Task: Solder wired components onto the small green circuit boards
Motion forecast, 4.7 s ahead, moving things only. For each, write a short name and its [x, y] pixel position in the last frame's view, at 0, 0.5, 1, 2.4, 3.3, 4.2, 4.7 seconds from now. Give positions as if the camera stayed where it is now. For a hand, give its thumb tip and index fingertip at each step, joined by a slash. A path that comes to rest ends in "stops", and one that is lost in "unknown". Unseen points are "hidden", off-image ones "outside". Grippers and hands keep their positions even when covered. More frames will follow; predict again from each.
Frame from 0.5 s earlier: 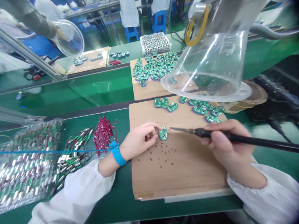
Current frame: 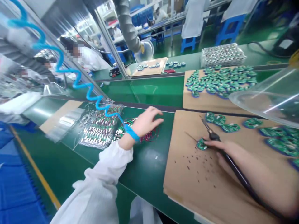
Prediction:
black soldering iron: [262, 166] [223, 153] [229, 161] [260, 175] [262, 173] [254, 174] [257, 175]
small green circuit board: [208, 148] [204, 147] [204, 153] [223, 157] [222, 156] [219, 157] [221, 158]
green-sleeved wired component: hidden [127, 119] hidden [205, 153] [202, 152] [202, 155] [203, 156]
left hand: [163, 121]/[162, 117] [129, 117]/[129, 118] [172, 123]/[168, 122] [222, 159]/[215, 160] [220, 158]/[214, 160] [219, 160]/[215, 159] [221, 162]/[214, 161]

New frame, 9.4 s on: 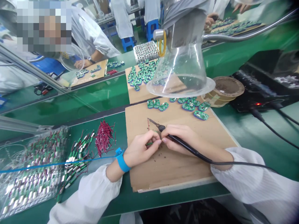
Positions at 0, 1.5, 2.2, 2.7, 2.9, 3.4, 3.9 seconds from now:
black soldering iron: [177, 139] [177, 139] [179, 140] [201, 124] [197, 122] [193, 125] [196, 122]
green-sleeved wired component: [149, 143] [149, 143] [148, 143] [145, 134] stops
left hand: [160, 141]/[159, 143] [160, 141]/[159, 143] [159, 141]/[157, 143] [153, 134]/[153, 136] stops
right hand: [164, 141]/[165, 141] [164, 140]/[164, 141] [165, 138]/[165, 139] [185, 123]/[185, 121] [184, 120]/[187, 126] [180, 125]/[183, 128] [184, 120]/[187, 127]

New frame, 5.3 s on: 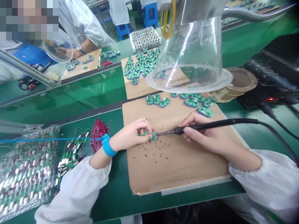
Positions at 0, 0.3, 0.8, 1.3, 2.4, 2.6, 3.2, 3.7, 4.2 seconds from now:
black soldering iron: [202, 127] [203, 128] [202, 128] [202, 128] [203, 127] [203, 127] [212, 120] [208, 123] [208, 124]
right hand: [183, 129]/[183, 129] [183, 131]/[184, 130] [183, 132]/[183, 130] [183, 131]/[184, 130] [185, 128]/[186, 129] [184, 127]/[186, 129] [195, 117]/[195, 119] [190, 120]/[192, 124] [190, 121]/[192, 125]

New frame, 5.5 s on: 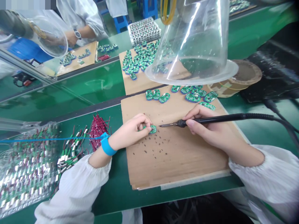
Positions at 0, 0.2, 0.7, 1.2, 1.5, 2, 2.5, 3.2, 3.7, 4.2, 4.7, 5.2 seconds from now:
black soldering iron: [206, 121] [206, 121] [205, 121] [205, 121] [205, 121] [205, 121] [216, 116] [205, 126] [204, 125] [205, 125] [207, 121] [205, 125]
right hand: [185, 121]/[189, 123] [184, 121]/[189, 123] [184, 122]/[188, 124] [185, 122]/[188, 124] [185, 122]/[188, 124] [184, 122]/[188, 124] [198, 113]/[198, 116] [185, 126]/[187, 128] [184, 126]/[186, 127] [186, 125]/[189, 127] [188, 121]/[189, 122] [187, 124]/[190, 125]

